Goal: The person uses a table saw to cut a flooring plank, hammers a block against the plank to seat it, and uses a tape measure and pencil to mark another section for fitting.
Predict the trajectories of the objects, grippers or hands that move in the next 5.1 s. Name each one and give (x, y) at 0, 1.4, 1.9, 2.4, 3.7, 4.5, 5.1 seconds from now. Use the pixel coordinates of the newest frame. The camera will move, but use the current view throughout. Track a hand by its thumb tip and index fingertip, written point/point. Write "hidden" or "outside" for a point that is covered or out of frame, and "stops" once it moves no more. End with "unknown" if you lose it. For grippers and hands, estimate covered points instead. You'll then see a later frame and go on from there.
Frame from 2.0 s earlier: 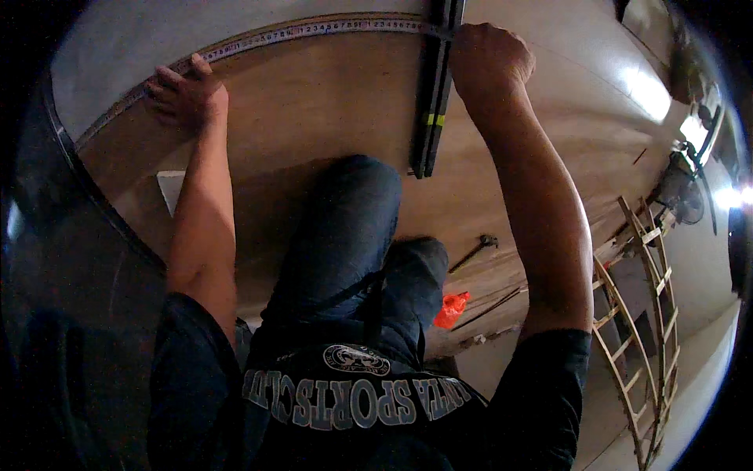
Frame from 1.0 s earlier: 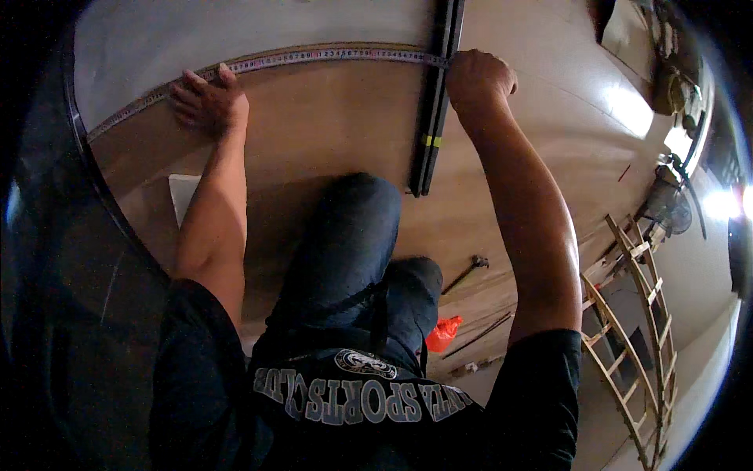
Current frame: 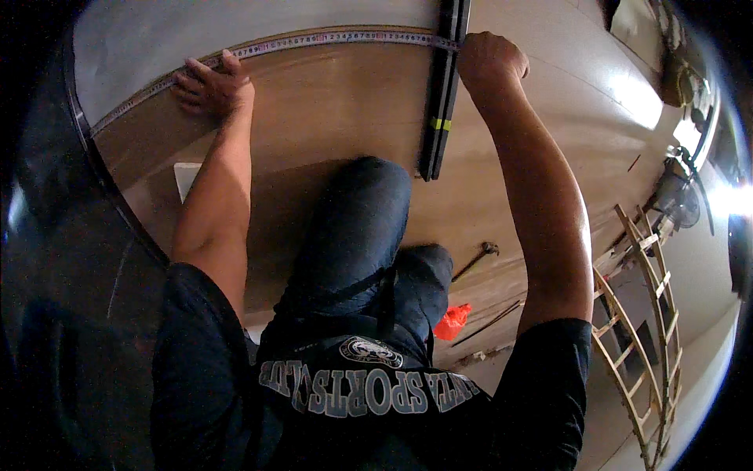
tape measure: (332, 38) (298, 45) (289, 47) (324, 133) hidden hidden hidden
brown wooden flooring plank: (296, 91) (296, 91) (296, 91) (296, 91) (296, 91) (219, 77) (216, 77)
left hand: (232, 49)/(188, 57) (219, 57)/(177, 69) (237, 45)/(195, 52) (187, 97)/(164, 88) (146, 181)/(129, 179) stops
right hand: (477, 57)/(479, 57) (467, 54)/(473, 57) (496, 109)/(498, 113) (426, 177)/(433, 157) (360, 60)/(357, 29) (286, 61)/(280, 30) (267, 38)/(285, 27)

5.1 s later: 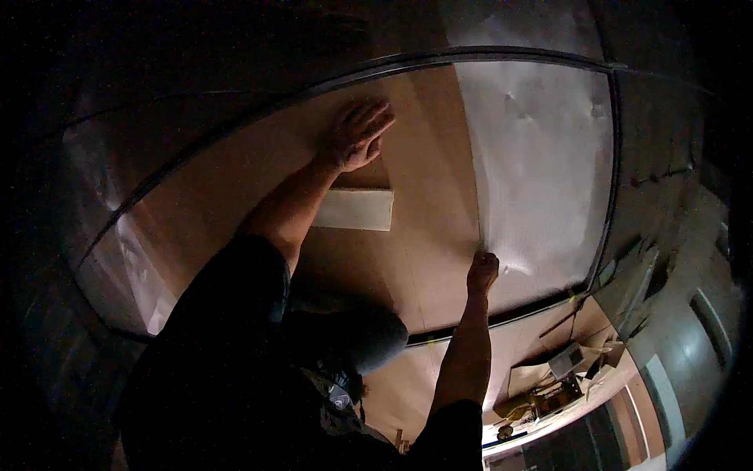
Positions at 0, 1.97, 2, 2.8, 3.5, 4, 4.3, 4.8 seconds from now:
brown wooden flooring plank: (442, 188) (403, 444) (404, 446) (462, 431) (516, 429) (525, 402) (551, 416) (571, 406)
left hand: (378, 139)/(393, 117) (416, 399)/(426, 398) (415, 405)/(424, 403) (462, 417)/(474, 404) (526, 417)/(532, 409) (529, 390)/(534, 381) (557, 408)/(563, 400) (581, 403)/(585, 397)
right hand: (479, 249)/(482, 253) (434, 436)/(438, 425) (433, 436)/(437, 426) (337, 377)/(348, 379) (314, 385)/(312, 381) (372, 416)/(370, 413) (369, 401)/(372, 399) (475, 420)/(475, 417)

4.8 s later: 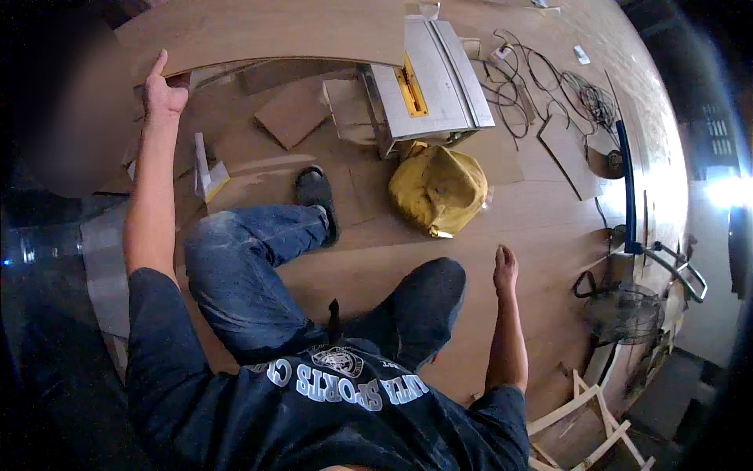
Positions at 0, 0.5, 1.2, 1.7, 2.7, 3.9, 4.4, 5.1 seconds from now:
brown wooden flooring plank: (247, 26) (269, 76) (277, 81) (265, 81) (285, 60) (289, 67) (288, 70) (285, 74)
left hand: (166, 52)/(169, 49) (213, 90)/(215, 89) (211, 84)/(213, 86) (209, 91)/(210, 92) (229, 80)/(230, 84) (229, 82)/(228, 88) stops
right hand: (500, 250)/(501, 246) (483, 112)/(490, 120) (417, 34)/(419, 39) (460, 20)/(466, 14) (356, 56)/(362, 37) (344, 68)/(361, 40) (349, 65)/(363, 39) (352, 62)/(361, 39)

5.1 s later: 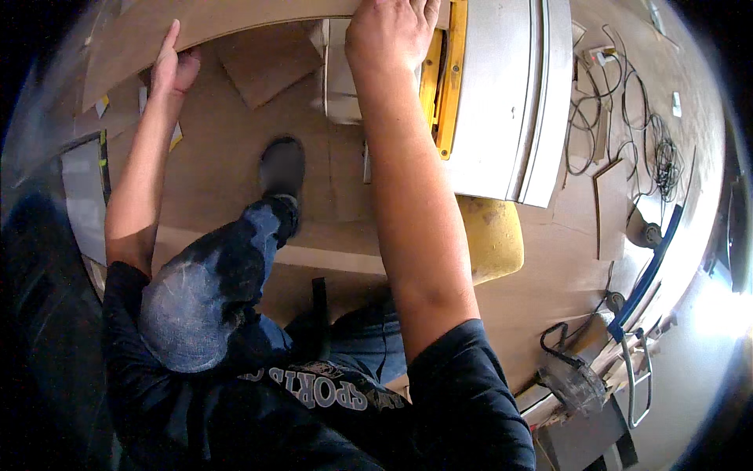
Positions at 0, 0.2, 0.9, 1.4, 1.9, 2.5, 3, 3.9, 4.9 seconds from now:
brown wooden flooring plank: (253, 8) (253, 10) (251, 15) (252, 17) (252, 22) (252, 30) (252, 37) (248, 58) (208, 25)
left hand: (175, 24)/(181, 23) (174, 23)/(179, 24) (174, 26)/(178, 26) (174, 31)/(181, 33) (169, 37)/(177, 36) (170, 45)/(177, 43) (166, 53)/(176, 50) (163, 81)/(176, 76) (83, 105)/(96, 85)
right hand: (366, 2)/outside outside (376, 5)/outside (354, 16)/outside (370, 19)/outside (376, 29)/outside (371, 41)/outside (366, 77)/(387, 34) outside

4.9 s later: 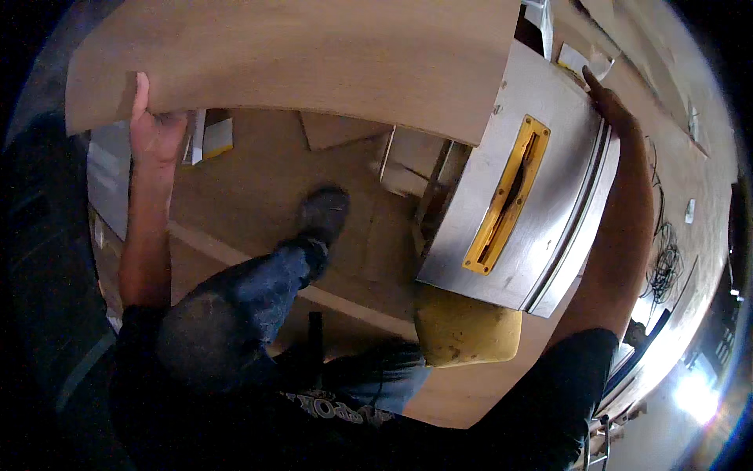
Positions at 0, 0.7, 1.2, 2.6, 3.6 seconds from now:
brown wooden flooring plank: (294, 49) (333, 389) outside (89, 345) (119, 259)
left hand: (142, 80)/(161, 62) (57, 189)/(63, 152) (34, 302)/(30, 260) (62, 363)/(49, 332) (112, 433)/(96, 416)
right hand: (583, 71)/(587, 91) (459, 469)/(543, 426) outside outside (152, 312)/(165, 269)

